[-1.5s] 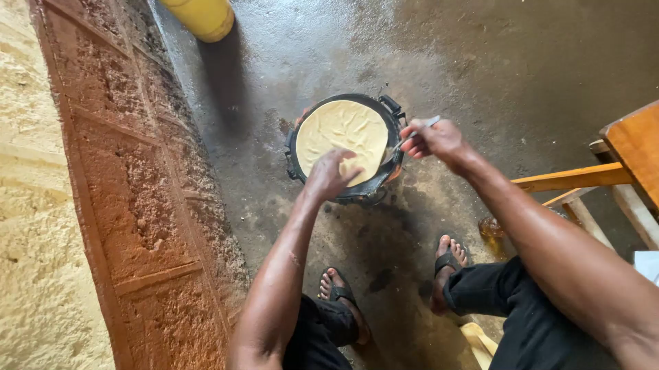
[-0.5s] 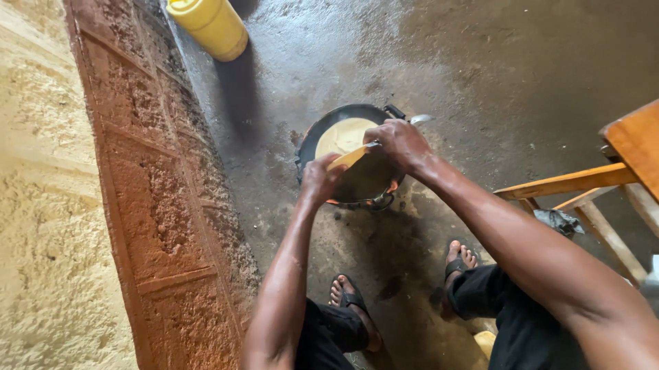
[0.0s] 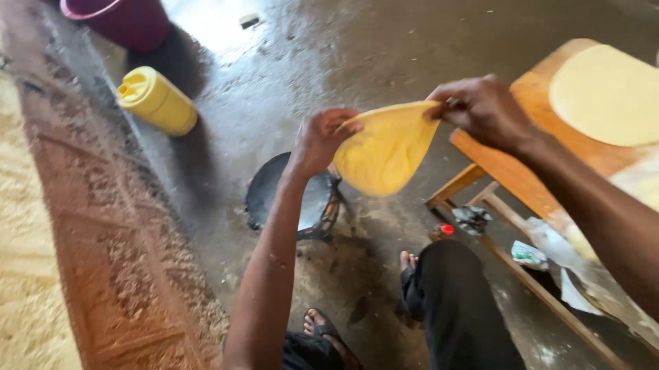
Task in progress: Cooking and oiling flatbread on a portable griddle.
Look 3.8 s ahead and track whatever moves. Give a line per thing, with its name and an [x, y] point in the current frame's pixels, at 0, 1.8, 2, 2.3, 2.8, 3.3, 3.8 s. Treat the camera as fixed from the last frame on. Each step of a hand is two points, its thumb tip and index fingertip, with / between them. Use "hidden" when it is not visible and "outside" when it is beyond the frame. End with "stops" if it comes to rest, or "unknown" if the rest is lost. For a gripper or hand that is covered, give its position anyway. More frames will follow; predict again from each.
round flatbread: [384, 147] [505, 128] stops
round flatbread: [608, 96] [574, 93] [580, 100] [547, 111] [349, 185] [274, 188] [290, 180]
metal spoon: [453, 102] hidden hidden outside [446, 177] [341, 143] [318, 140]
left hand: [363, 126]/[363, 117] [585, 110]/[586, 105] [570, 141]/[561, 131] [553, 138]/[547, 131] [359, 154]/[358, 145] [290, 177]/[278, 164] [308, 176]/[289, 163]

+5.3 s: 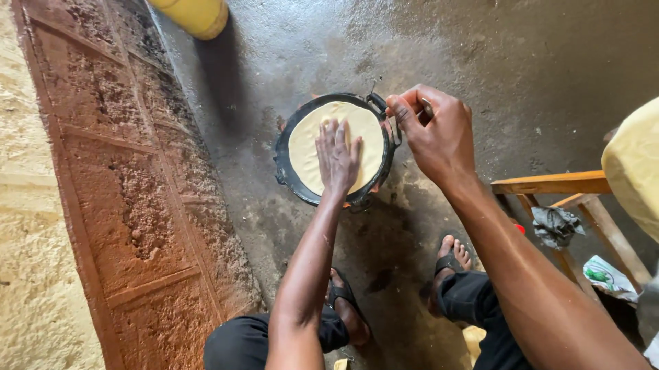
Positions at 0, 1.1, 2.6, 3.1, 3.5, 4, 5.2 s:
round flatbread: [634, 166] outside [636, 178] [340, 141] [313, 131] [325, 139] [334, 140]
round flatbread: [336, 148] [331, 178] [331, 178] [331, 178] [331, 178] [331, 178] hidden
metal spoon: [424, 107] hidden outside [413, 88] [424, 134] [441, 137] [380, 145]
left hand: [360, 137]/[344, 120] [637, 200]/[614, 183] [547, 155]/[532, 145] [304, 130]/[294, 121] [307, 161]/[295, 157] [322, 171]/[297, 158] [367, 135]/[347, 114]
right hand: [391, 99]/[391, 111] outside outside [393, 103]/[393, 98] [353, 139]/[368, 131] [373, 133]/[384, 124] [391, 108]/[390, 126]

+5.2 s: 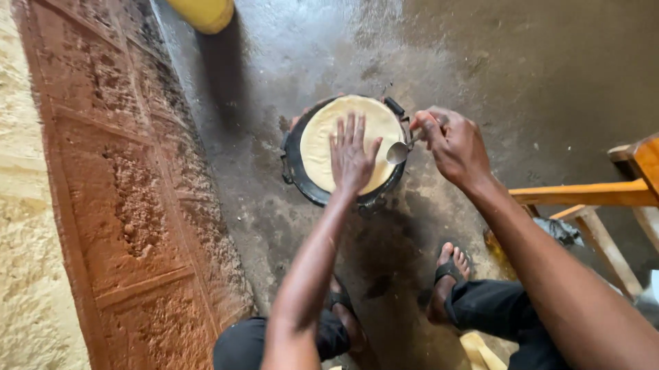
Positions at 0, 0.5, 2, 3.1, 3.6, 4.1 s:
round flatbread: [350, 142] [340, 145] [300, 137] [310, 147] [330, 154] [342, 155]
round flatbread: hidden hidden [337, 152] [335, 165] hidden hidden
metal spoon: [403, 149] [406, 125] hidden [511, 128] hidden hidden
oil bottle with red cap: [492, 238] hidden [505, 229] [413, 155] [421, 149] [459, 213]
left hand: [379, 140]/[359, 117] [368, 138]/[351, 116] [325, 143]/[328, 135] [340, 140]/[334, 130] [360, 133]/[353, 117] [370, 133]/[345, 117]
right hand: [417, 112]/[413, 131] [422, 104]/[414, 113] [485, 225]/[509, 222] [434, 174]/[441, 145] [411, 170]/[426, 139] [445, 223]/[458, 201]

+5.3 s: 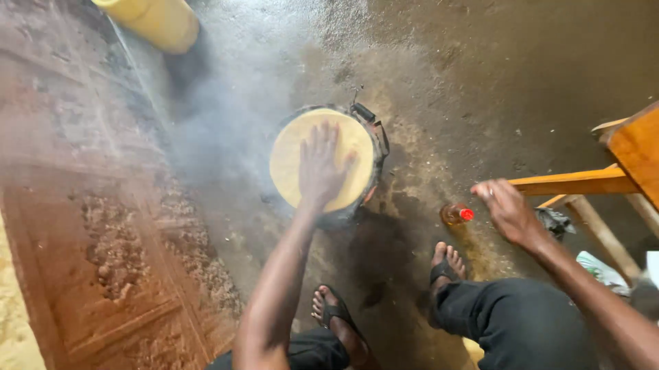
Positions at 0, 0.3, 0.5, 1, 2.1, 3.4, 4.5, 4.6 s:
round flatbread: [321, 160] [319, 162] [309, 156] [326, 159] [314, 149] [318, 155] [316, 159] [317, 163]
metal spoon: [488, 191] [423, 129] [372, 109] [392, 97] [402, 100] [385, 123] [383, 148] [383, 153]
left hand: [351, 148]/[331, 122] [344, 145]/[322, 122] [334, 135]/[310, 119] [358, 142]/[338, 119] [349, 139]/[327, 117] [357, 153]/[344, 125] [305, 130]/[302, 126] [290, 134]/[296, 128]
right hand: [485, 195]/[476, 190] [452, 117]/[430, 138] [401, 114]/[385, 119] [411, 97]/[396, 103] [425, 90]/[407, 101] [401, 111]/[390, 120] [398, 134]/[388, 143] [405, 133]/[389, 142]

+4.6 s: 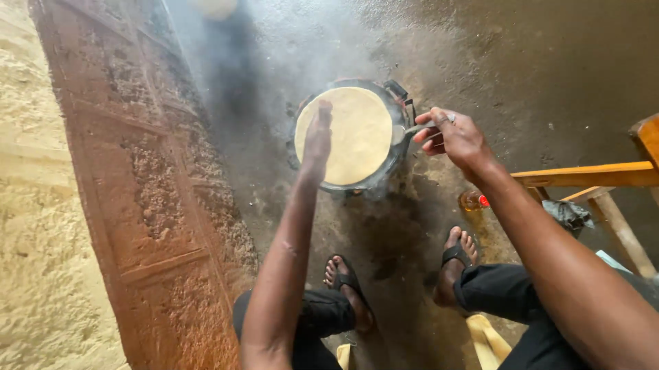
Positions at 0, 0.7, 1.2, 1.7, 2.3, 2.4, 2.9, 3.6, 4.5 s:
round flatbread: [345, 136] [331, 138] [341, 130] [340, 135] [331, 133] [338, 142] [345, 133] [336, 137] [338, 130]
metal spoon: [410, 131] [398, 82] [411, 78] [413, 102] [407, 111] [408, 117] [415, 113] [363, 126] [405, 115]
left hand: [323, 104]/[328, 101] [314, 103]/[326, 102] [358, 108]/[337, 99] [376, 129]/[361, 106] [363, 116]/[343, 100] [371, 120]/[353, 100] [375, 141]/[370, 110] [294, 117]/[316, 120] [369, 135]/[359, 110]
right hand: [434, 112]/[417, 120] [430, 84]/[413, 83] [441, 76]/[423, 81] [435, 92]/[420, 101] [424, 100]/[414, 111] [426, 100]/[415, 112] [430, 101]/[418, 112] [382, 130]/[371, 128] [428, 104]/[415, 111]

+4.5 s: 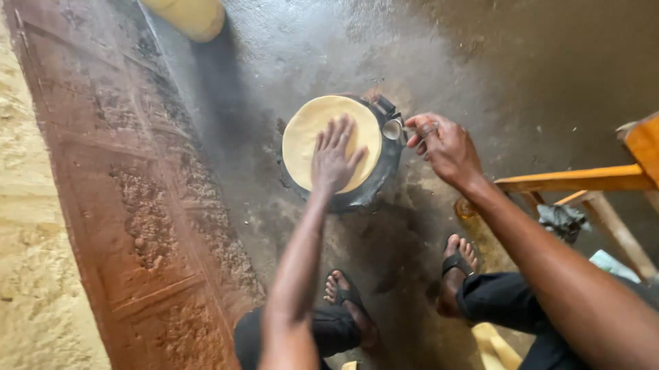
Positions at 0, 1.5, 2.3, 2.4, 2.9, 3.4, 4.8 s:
round flatbread: [332, 144] hidden [334, 149] [334, 151] [339, 152] [346, 150] hidden
round flatbread: hidden [339, 154] [332, 188] [331, 190] [338, 190] [343, 184] [325, 155]
metal spoon: [397, 129] [399, 135] hidden hidden hidden [499, 132] hidden
oil bottle with red cap: [464, 209] [464, 209] [464, 209] [464, 209] [465, 202] [413, 165] [412, 117]
left hand: [363, 148]/[351, 124] [317, 127]/[321, 120] [326, 143]/[323, 137] [329, 142]/[323, 138] [332, 144]/[325, 138] [337, 144]/[320, 133] [353, 131]/[331, 115]
right hand: [420, 118]/[408, 125] [429, 121]/[414, 126] [505, 199]/[506, 203] [485, 226]/[501, 210] [453, 208]/[470, 197] [425, 176]/[439, 144] [404, 137]/[422, 103]

